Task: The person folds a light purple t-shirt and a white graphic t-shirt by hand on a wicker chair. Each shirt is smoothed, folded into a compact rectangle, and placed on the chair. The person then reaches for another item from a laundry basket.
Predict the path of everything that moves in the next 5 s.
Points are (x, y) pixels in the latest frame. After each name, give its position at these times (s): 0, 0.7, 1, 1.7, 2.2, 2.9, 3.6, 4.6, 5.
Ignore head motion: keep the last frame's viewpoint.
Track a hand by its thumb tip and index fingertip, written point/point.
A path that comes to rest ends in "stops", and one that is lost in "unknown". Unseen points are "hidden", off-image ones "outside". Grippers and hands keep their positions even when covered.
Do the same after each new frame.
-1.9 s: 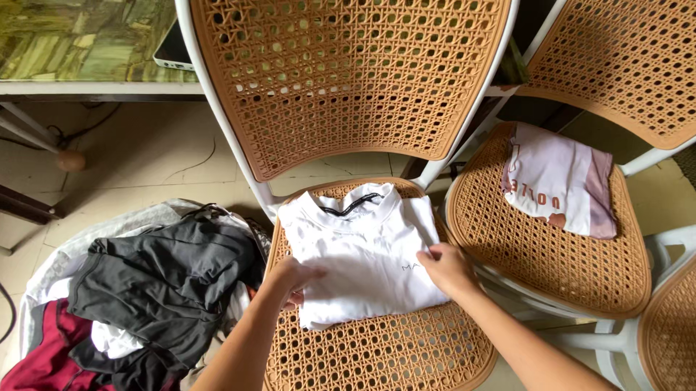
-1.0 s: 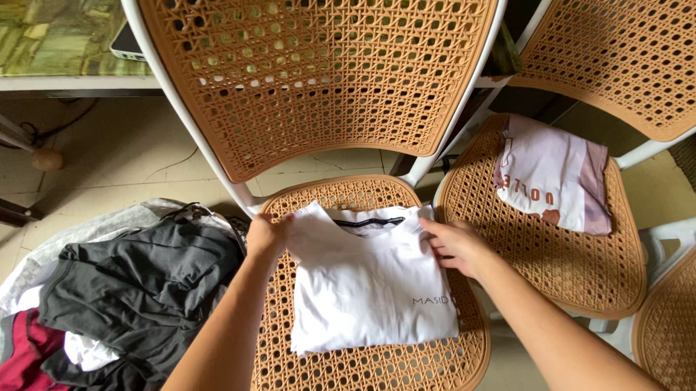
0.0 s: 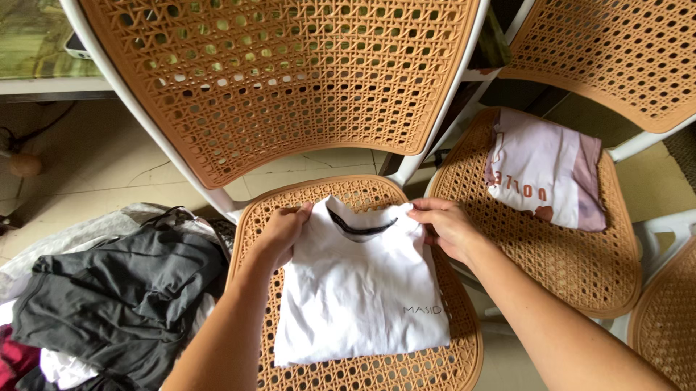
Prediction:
left hand: (307, 207)/(313, 223) (388, 211)/(392, 220) (390, 215)/(387, 223) (370, 199)/(375, 201) (382, 195)/(394, 199) (388, 213)/(392, 184) (417, 347)/(438, 311) (301, 218)/(295, 229) (311, 233)/(291, 218)
right hand: (412, 215)/(409, 208) (409, 222)/(411, 207) (409, 227)/(401, 221) (406, 232)/(416, 233) (423, 229)/(417, 231) (429, 222)/(421, 218) (436, 210)/(433, 212) (404, 202)/(410, 200) (404, 208)/(408, 194)

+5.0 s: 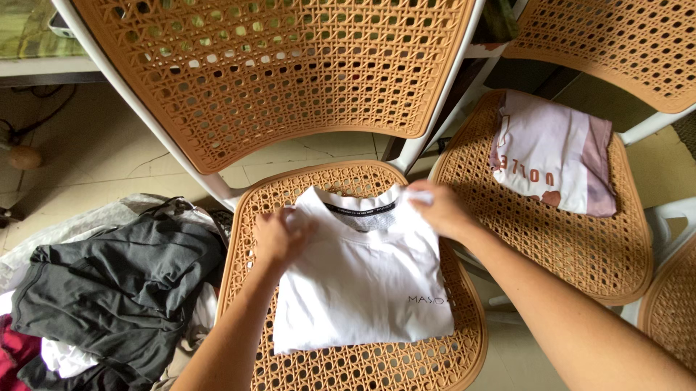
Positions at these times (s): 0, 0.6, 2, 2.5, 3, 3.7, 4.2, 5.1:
white graphic t-shirt: (362, 275) (361, 272) outside outside outside outside stops
left hand: (314, 222)/(294, 208) (312, 249)/(303, 259) (545, 241)/(540, 203) (672, 240)/(680, 210) (568, 215)/(561, 191) (443, 291)/(367, 245) (443, 330)/(396, 254) (443, 329)/(393, 252)
right hand: (409, 198)/(413, 183) (399, 253)/(417, 243) outside/(680, 231) outside outside (494, 288)/(482, 225) (507, 255)/(473, 212) (529, 280)/(499, 247)

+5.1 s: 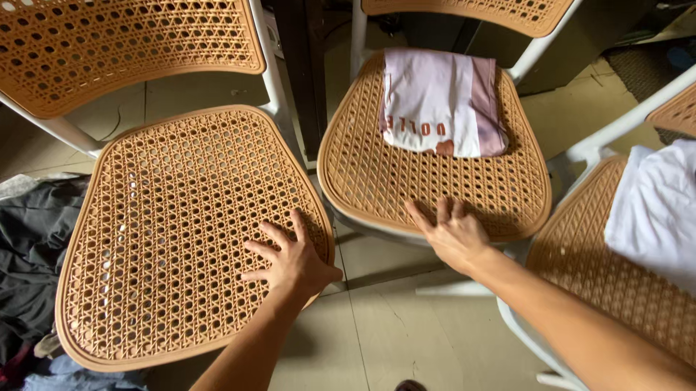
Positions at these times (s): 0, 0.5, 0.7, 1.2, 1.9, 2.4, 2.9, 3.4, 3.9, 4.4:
black garment: (27, 261) (27, 261) (27, 261) (27, 261) (44, 265) outside outside outside outside outside
left hand: (343, 284)/(293, 212) (342, 278)/(295, 211) (319, 256)/(273, 209) (73, 308)/(50, 292) (133, 334)/(133, 322) (12, 274)/(10, 262) unknown
right hand: (442, 233)/(411, 203) (451, 253)/(419, 224) (421, 263)/(413, 216) (205, 259)/(208, 214) (146, 291)/(157, 253) (122, 310)/(137, 272) outside/(13, 231) outside unknown

